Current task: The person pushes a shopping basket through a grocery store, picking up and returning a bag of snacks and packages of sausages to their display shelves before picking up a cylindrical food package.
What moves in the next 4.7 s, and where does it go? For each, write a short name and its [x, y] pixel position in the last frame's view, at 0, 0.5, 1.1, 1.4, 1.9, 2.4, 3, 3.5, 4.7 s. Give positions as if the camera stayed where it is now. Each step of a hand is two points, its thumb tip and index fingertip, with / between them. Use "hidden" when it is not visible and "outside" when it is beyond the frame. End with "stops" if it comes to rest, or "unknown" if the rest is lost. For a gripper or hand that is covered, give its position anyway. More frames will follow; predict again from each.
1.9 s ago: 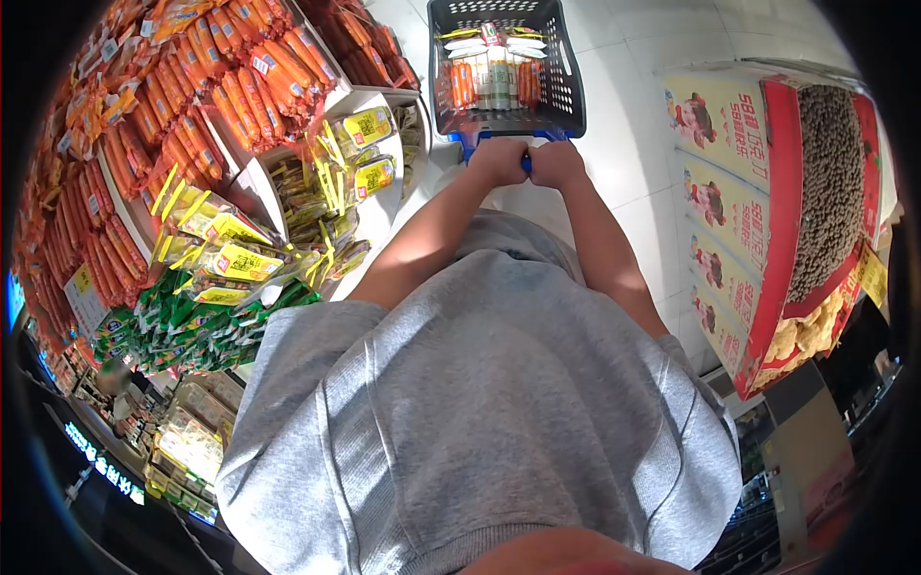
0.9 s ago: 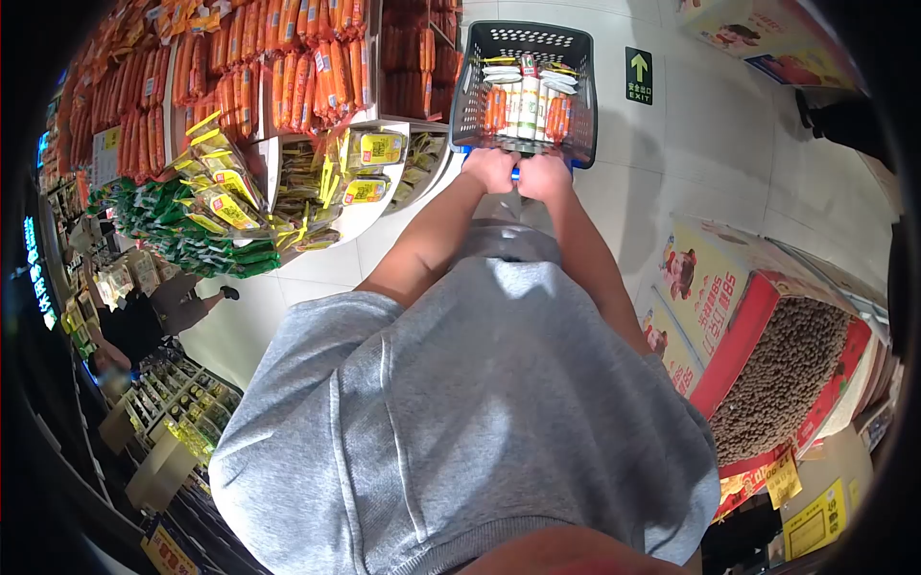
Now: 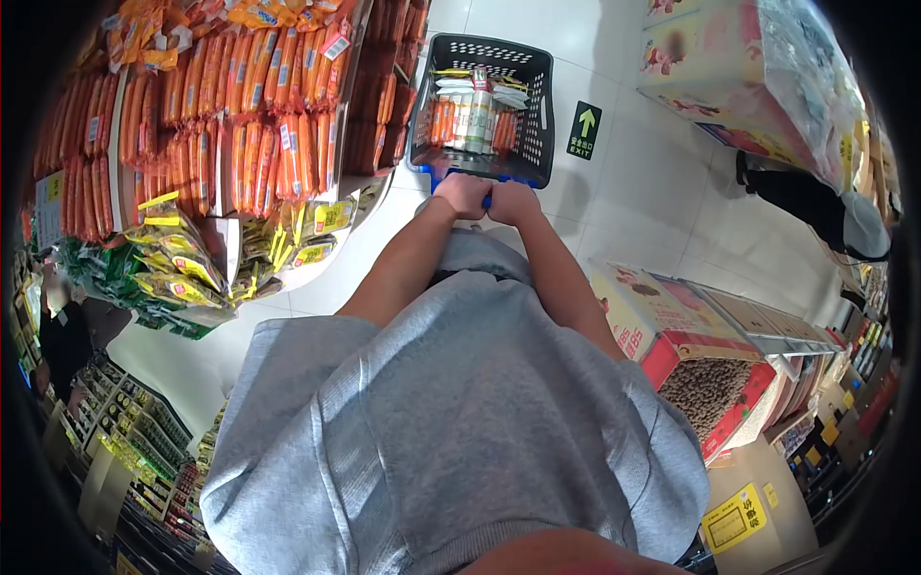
black shopping basket with blue handle: [481, 114] [484, 76] [489, 31] [491, 25] [490, 19] stops
left hand: [481, 209]/[484, 195] [491, 147]/[494, 135] [493, 67]/[486, 61] [495, 67]/[494, 54] [486, 75]/[488, 44] [496, 77]/[485, 44] [488, 55]/[480, 47] [348, 37]/[336, 22] [243, 78]/[223, 79]
right hand: [495, 205]/[496, 201] [502, 148]/[506, 146] [510, 71]/[512, 72] [507, 58]/[512, 58] [500, 63]/[500, 55] [498, 68]/[510, 69] [494, 63]/[503, 61] [502, 68]/[507, 55] [289, 79]/[286, 55]

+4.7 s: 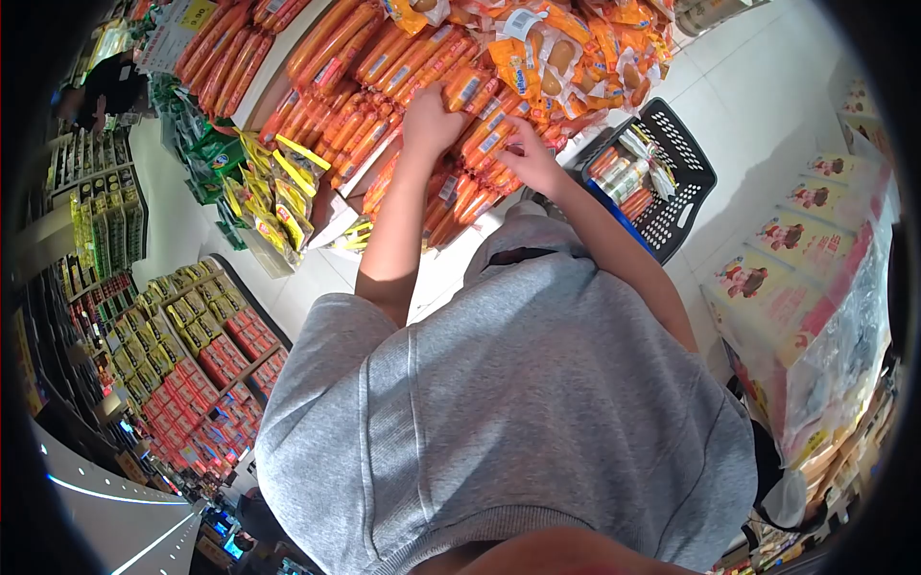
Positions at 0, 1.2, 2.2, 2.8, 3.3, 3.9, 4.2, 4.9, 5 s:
red mesh bag of orange sausages: [482, 119] [507, 151] [529, 155] [580, 177] [685, 232] [736, 280] [750, 250] [587, 190] [540, 200]
left hand: [461, 115]/[441, 88] [491, 154]/[489, 110] [525, 144]/[519, 110] [593, 181]/[576, 119] [739, 307]/[799, 269] [802, 299]/[835, 283] [783, 282]/[790, 227] [589, 176]/[592, 132] [520, 188]/[551, 135]
right hand: [496, 154]/[506, 119] [507, 160]/[510, 118] [549, 179]/[574, 106] [584, 191]/[596, 131] [707, 260]/[678, 208] [765, 308]/[762, 257] [774, 280]/[776, 234] [658, 206]/[643, 120] [609, 171]/[586, 106]

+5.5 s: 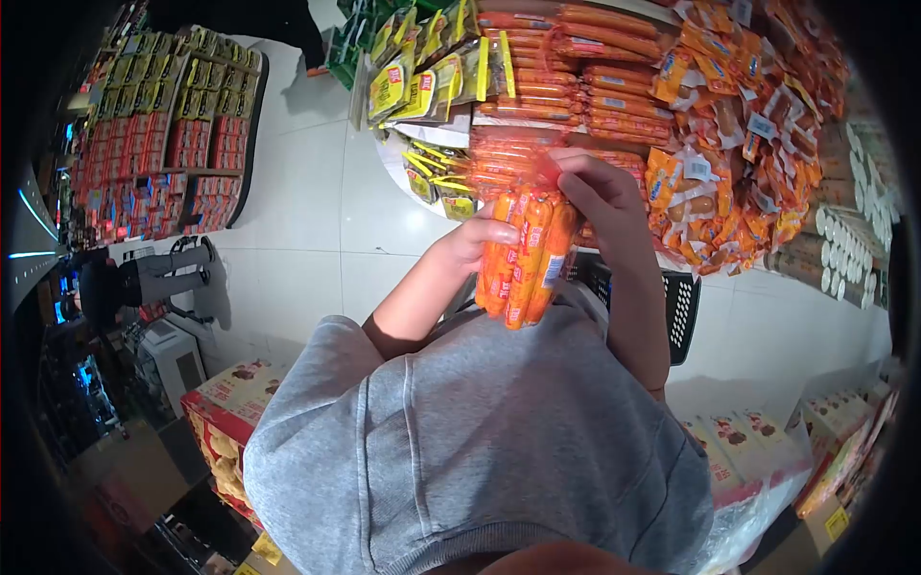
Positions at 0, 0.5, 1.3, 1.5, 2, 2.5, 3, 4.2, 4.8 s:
red mesh bag of orange sausages: [524, 253] [501, 201] [560, 264] [559, 286] [581, 233] [567, 263] [569, 247] [555, 248] [554, 252]
left hand: [507, 234]/[555, 199] [515, 263]/[480, 152] [557, 247]/[581, 187] [559, 269]/[602, 201] [599, 271]/[596, 182] [603, 239]/[612, 214] [573, 154]/[587, 173] [549, 152]/[573, 171] [561, 178]/[575, 181]
right hand: [559, 178]/[549, 175] [571, 172]/[557, 173] [613, 189]/[606, 185] [600, 214]/[587, 210] [613, 232]/[602, 213] [594, 238]/[584, 223] [578, 225]/[588, 183] [555, 232]/[559, 189] [563, 228]/[558, 191]

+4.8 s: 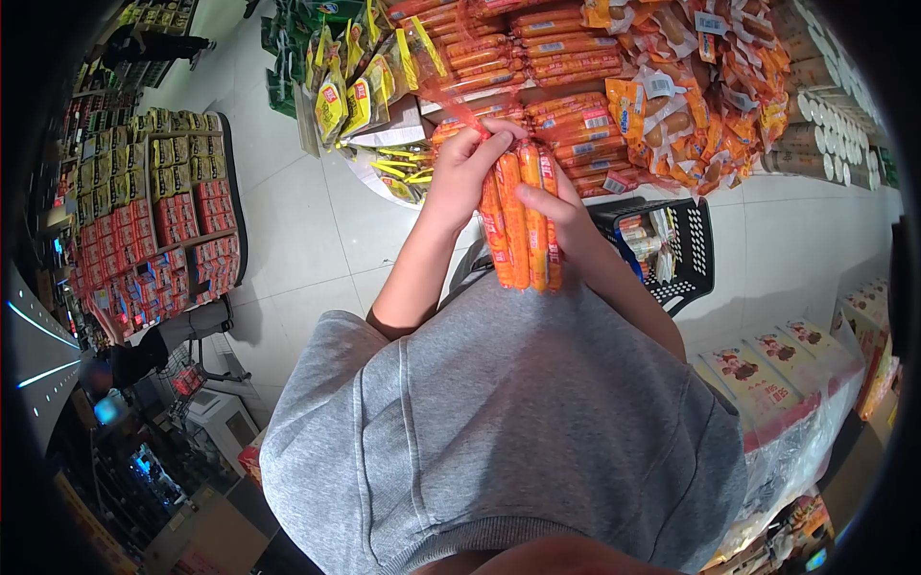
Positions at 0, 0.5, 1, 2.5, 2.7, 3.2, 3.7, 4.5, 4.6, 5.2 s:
red mesh bag of orange sausages: [522, 213] [531, 207] [616, 206] [540, 187] [533, 179] [519, 171] [534, 156] [525, 208] [524, 209] [525, 186]
left hand: [503, 136]/[521, 134] [514, 136]/[517, 111] [539, 152]/[550, 133] [513, 194]/[524, 146] [440, 141]/[431, 128] [447, 151]/[442, 140] [476, 169]/[441, 144] [472, 145]/[458, 108] [471, 142]/[455, 104] [475, 212]/[448, 175]
right hand: [522, 186]/[509, 150] [550, 170]/[539, 151] [623, 161]/[587, 140] [553, 206]/[564, 175] [575, 199]/[587, 164] [555, 167]/[559, 143] [574, 153]/[578, 126] [563, 203]/[561, 176] [562, 203]/[559, 177] [562, 181]/[565, 157]

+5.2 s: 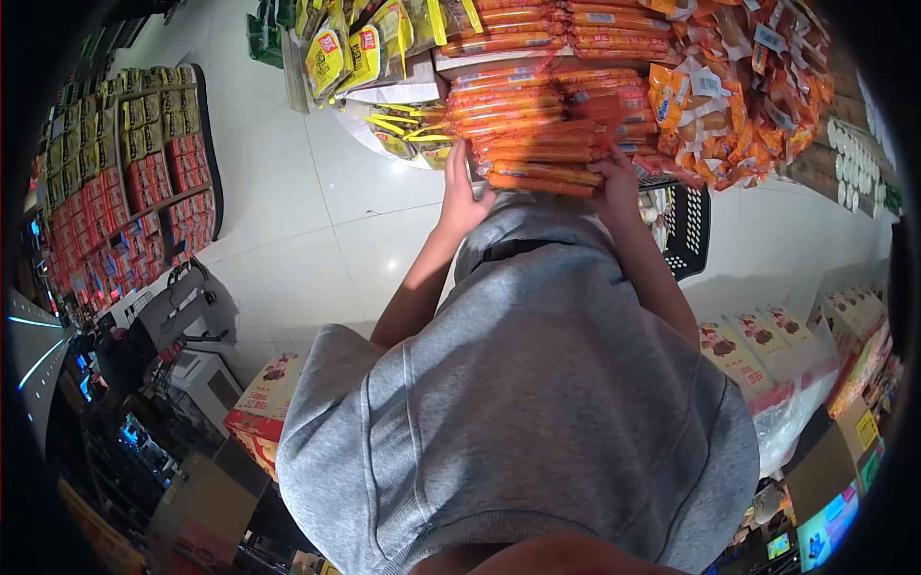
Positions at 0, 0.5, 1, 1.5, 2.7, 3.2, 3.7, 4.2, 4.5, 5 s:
red mesh bag of orange sausages: [543, 158] [531, 151] [526, 149] [579, 121] [617, 95] [623, 109] stops
left hand: [488, 184]/[462, 141] [494, 167]/[469, 134] [506, 171]/[484, 134] [509, 185]/[463, 130] [600, 121]/[602, 78] [618, 114]/[622, 64] [609, 113]/[623, 70] [637, 291]/[662, 281] [635, 288]/[637, 280] [667, 285]/[664, 278]
right hand: [590, 163]/[593, 135] [577, 154]/[579, 129] [573, 157]/[576, 133] [626, 142]/[622, 120] [643, 118]/[666, 87] [646, 175]/[685, 148] [636, 273]/[666, 260] [632, 303]/[639, 297] [640, 298]/[640, 294] [662, 290]/[662, 285]

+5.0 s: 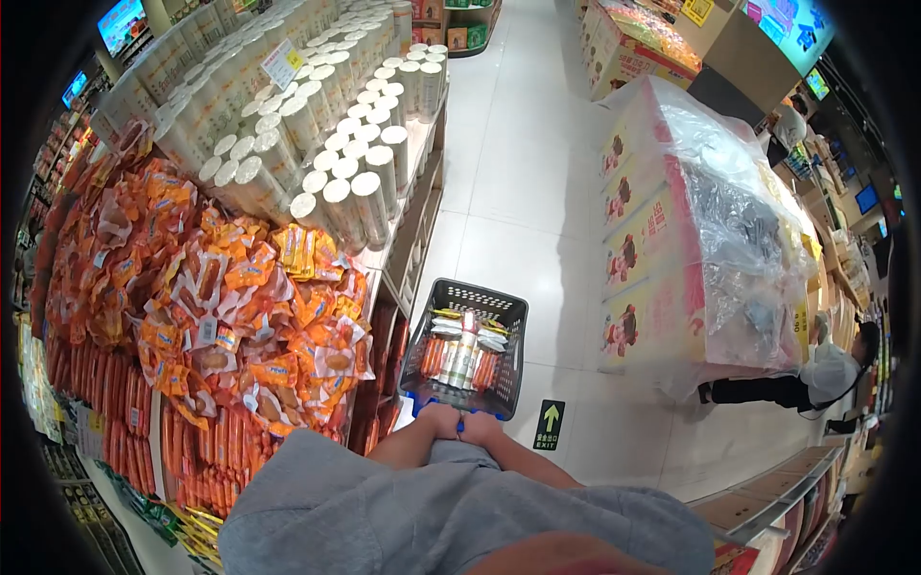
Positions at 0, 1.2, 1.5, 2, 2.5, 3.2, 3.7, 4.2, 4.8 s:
black shopping basket with blue handle: [465, 352] [496, 253] [497, 235] [501, 227] [504, 201] [508, 174] [509, 166] [510, 145] [509, 122]
left hand: [453, 432]/[454, 424] [500, 286]/[492, 280] [507, 264]/[496, 246] [509, 239]/[499, 236] [517, 204]/[508, 206] [520, 167]/[515, 168] [522, 156]/[514, 156] [523, 130]/[516, 131] [521, 103]/[520, 104]
right hand: [462, 432]/[464, 423] [505, 286]/[510, 285] [512, 263]/[517, 261] [517, 239]/[521, 242] [519, 202]/[517, 203] [525, 168]/[530, 171] [528, 159]/[529, 161] [531, 131]/[531, 135] [534, 106]/[534, 108]

